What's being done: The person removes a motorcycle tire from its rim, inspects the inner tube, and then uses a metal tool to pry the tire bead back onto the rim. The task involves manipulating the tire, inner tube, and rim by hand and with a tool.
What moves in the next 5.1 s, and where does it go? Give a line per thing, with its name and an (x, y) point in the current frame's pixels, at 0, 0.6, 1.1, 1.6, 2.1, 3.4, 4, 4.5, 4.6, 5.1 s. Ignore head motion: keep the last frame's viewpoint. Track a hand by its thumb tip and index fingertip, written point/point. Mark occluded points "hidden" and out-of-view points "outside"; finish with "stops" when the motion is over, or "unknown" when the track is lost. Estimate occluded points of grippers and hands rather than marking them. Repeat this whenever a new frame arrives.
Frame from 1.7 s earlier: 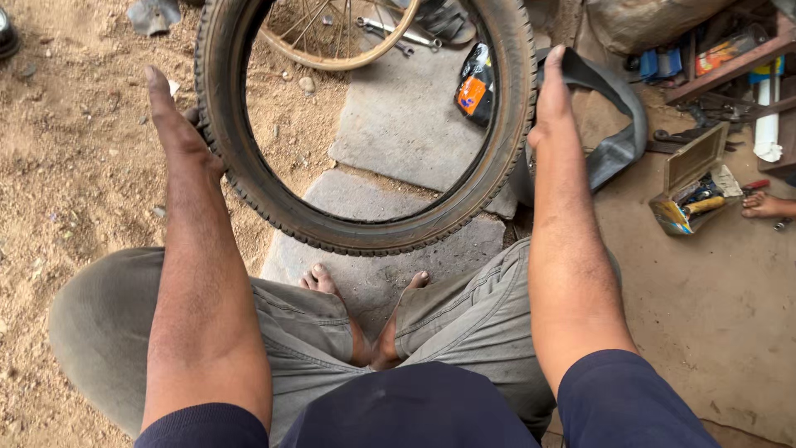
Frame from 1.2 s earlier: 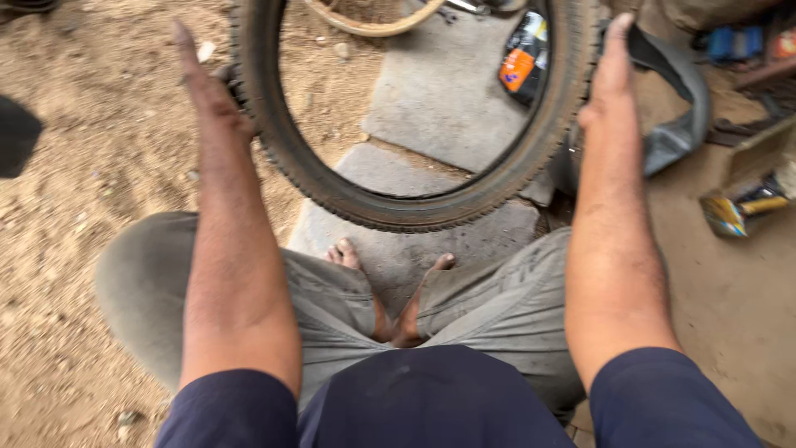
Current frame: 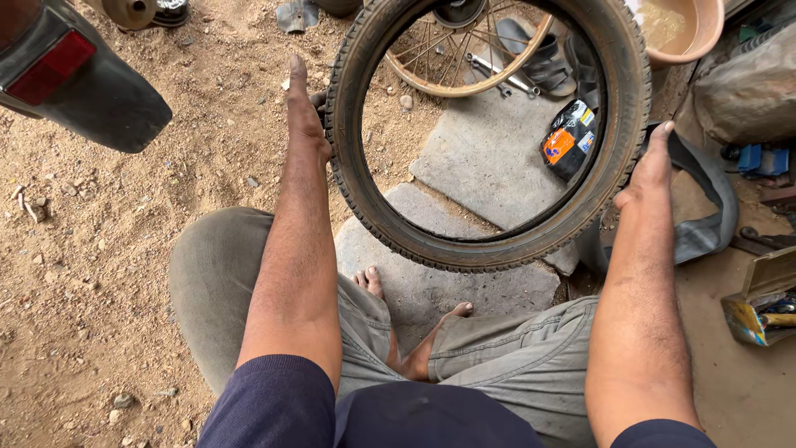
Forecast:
black motorcycle tire: (488, 109) (484, 122) (500, 71) (472, 114) (473, 113) (560, 144) (517, 121) (503, 103) (482, 90) (469, 96)
left hand: (291, 62)/(315, 92) (319, 70)/(329, 84) (299, 47)/(308, 91) (309, 88)/(317, 92) (308, 88)/(319, 91) (442, 134)/(449, 81) (389, 127)/(379, 67) (360, 87)/(360, 77) (356, 44)/(356, 48) outside/(370, 25)
right hand: (674, 121)/(631, 126) (658, 127)/(631, 121) (667, 134)/(644, 154) (644, 137)/(616, 133) (649, 132)/(619, 133) (652, 82)/(629, 57) (719, 141)/(700, 143) (508, 83)/(489, 88) (476, 78)/(460, 83) (458, 82)/(448, 83)

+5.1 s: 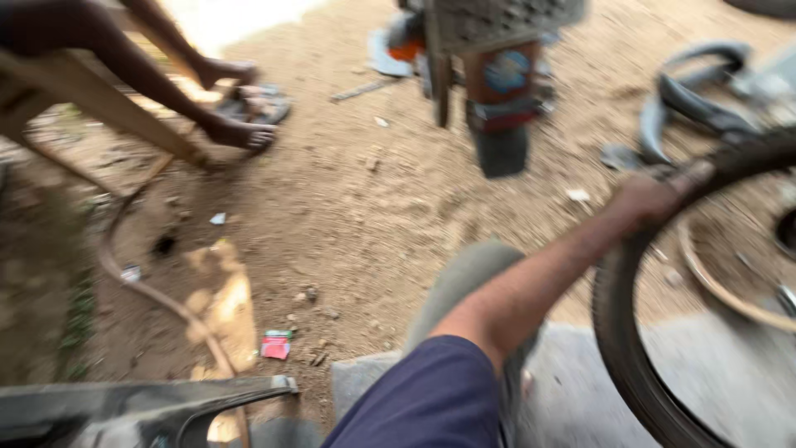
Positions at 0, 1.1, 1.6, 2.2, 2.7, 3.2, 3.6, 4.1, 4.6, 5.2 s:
black motorcycle tire: (728, 292) (735, 289) (745, 284) (750, 293) (767, 309) outside (767, 275) (773, 287) (751, 271) (759, 287)
left hand: (698, 170)/(666, 183) (584, 169)/(590, 182) (587, 170)/(594, 180) (581, 161)/(582, 174) (588, 161)/(594, 179) (597, 169)/(593, 176) (589, 162)/(593, 173) (594, 170)/(598, 182) (591, 164)/(595, 175) (608, 173)/(607, 183)
right hand: (720, 275)/(705, 268) outside outside outside outside outside outside outside outside outside

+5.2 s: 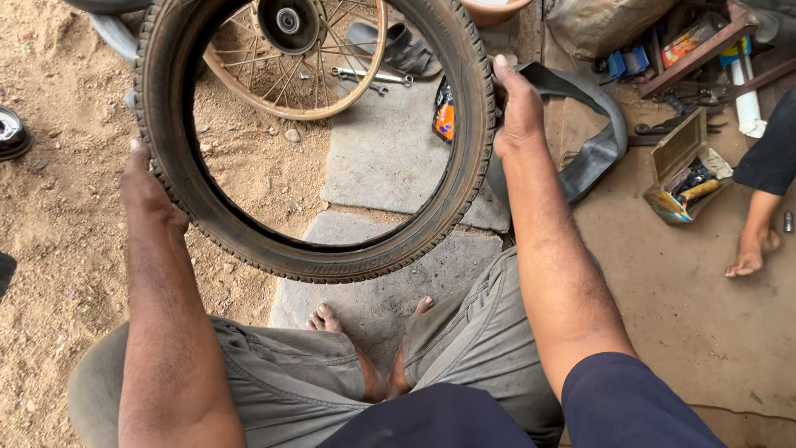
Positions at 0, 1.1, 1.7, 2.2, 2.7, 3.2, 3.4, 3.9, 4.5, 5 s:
black motorcycle tire: (315, 109) (293, 167) (291, 159) (295, 149) (302, 153) (312, 144) (312, 145) (311, 152) (268, 187) (264, 186)
left hand: (134, 147)/(159, 147) (63, 157)/(118, 176) (85, 174)/(114, 189) (94, 165)/(139, 153) (51, 183)/(71, 145) (76, 178)/(96, 159) (68, 177)/(92, 155) (60, 177)/(93, 160) (37, 173)/(73, 169) (131, 115)/(127, 116)
right hand: (502, 60)/(482, 63) (407, 169)/(414, 96) (440, 154)/(419, 115) (458, 102)/(432, 112) (510, 64)/(463, 57) (513, 68)/(466, 61) (509, 66)/(459, 64) (494, 60)/(451, 61) (431, 125)/(410, 134) (408, 130)/(411, 132)

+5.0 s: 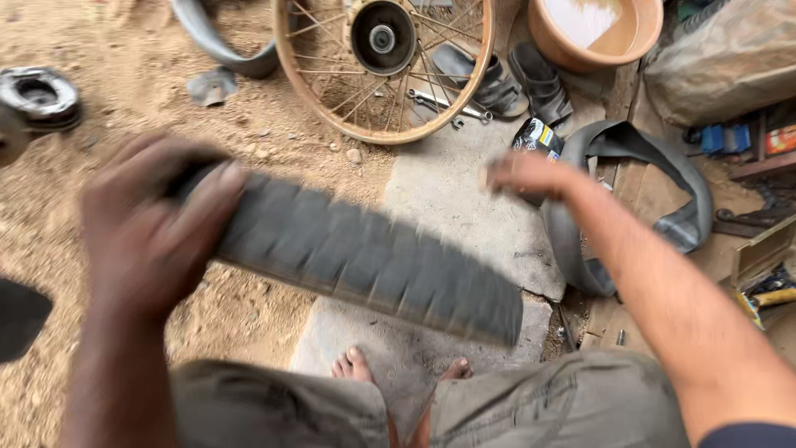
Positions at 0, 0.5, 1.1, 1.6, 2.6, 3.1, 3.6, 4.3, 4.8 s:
black motorcycle tire: (354, 255) (279, 306) (337, 298) (332, 295) (346, 240) (158, 262) (143, 296) (135, 314) (135, 314)
spoked metal wheel rim: (383, 44) (390, 25) (383, 38) (365, 92) (489, 177) (473, 187) (513, 222) (510, 222) (453, 291)
left hand: (232, 163)/(221, 153) (174, 236)/(183, 187) (233, 164)/(232, 140) (239, 241)/(247, 210) (230, 276)/(208, 274) outside outside (416, 242)/(418, 244) (440, 212)/(440, 204)
right hand: (482, 175)/(481, 173) outside (446, 72)/(484, 46) (415, 114)/(441, 74) (538, 191)/(558, 160) (495, 183)/(514, 159) (510, 162)/(521, 143) (530, 138)/(533, 123) (484, 171)/(467, 165)

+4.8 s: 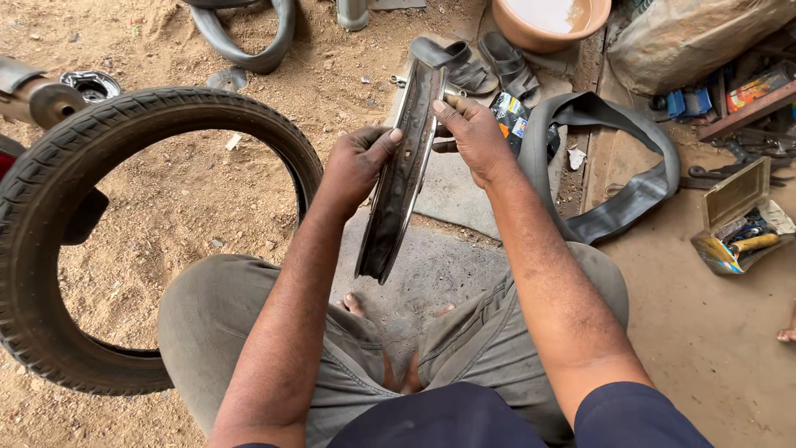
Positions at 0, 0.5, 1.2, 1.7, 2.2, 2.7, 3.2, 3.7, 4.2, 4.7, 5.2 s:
spoked metal wheel rim: (400, 172) (398, 175) (383, 176) (385, 178) (380, 173) (383, 171) (402, 171) (406, 167) (401, 173) (408, 162) (407, 131)
left hand: (399, 133)/(402, 135) (393, 138)/(395, 158) (384, 132)/(398, 151) (388, 132)/(401, 153) (392, 130)/(404, 151) (391, 129)/(393, 151) (398, 139)/(407, 155) (398, 136)/(408, 152) (400, 123)/(414, 141) (420, 155)/(406, 174) (412, 147)/(402, 162)
right hand: (437, 104)/(426, 105) (431, 110)/(442, 95) (404, 156)/(397, 147) (401, 157)/(399, 147) (404, 145)/(402, 136) (407, 140)/(407, 131) (443, 118)/(441, 106) (445, 123)/(439, 113) (431, 144)/(428, 139) (436, 139)/(437, 150) (428, 156)/(435, 174)

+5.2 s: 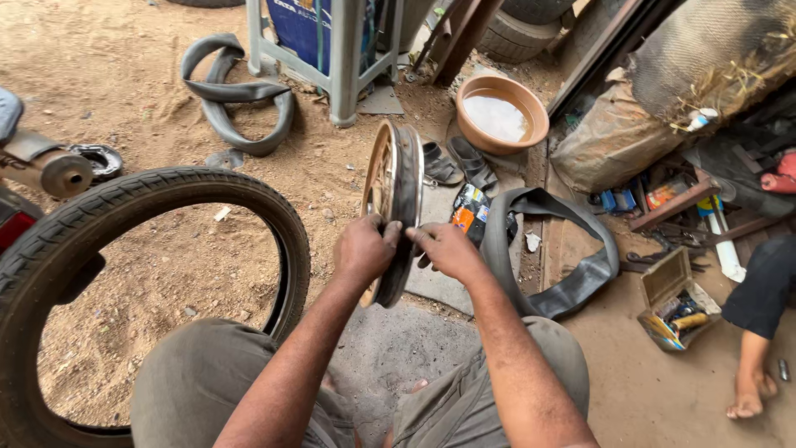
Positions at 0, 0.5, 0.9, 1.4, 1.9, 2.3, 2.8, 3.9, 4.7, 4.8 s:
spoked metal wheel rim: (392, 212) (395, 192) (395, 189) (388, 219) (397, 211) (396, 194) (400, 188) (395, 216) (386, 241) (385, 241)
left hand: (395, 225)/(386, 238) (386, 241)/(375, 245) (375, 266)/(362, 263) (390, 224)/(376, 225) (396, 236)/(379, 241) (379, 254)/(371, 250) (379, 247)/(374, 245) (385, 218)/(379, 202) (390, 227)/(381, 230) (391, 222)/(381, 218)
right hand: (409, 234)/(414, 250) (392, 264)/(402, 269) (384, 273)/(396, 271) (401, 222)/(404, 233) (401, 265)/(412, 266) (396, 272)/(402, 269) (394, 262)/(397, 264) (417, 221)/(414, 224) (426, 220)/(422, 223) (419, 224)/(417, 231)

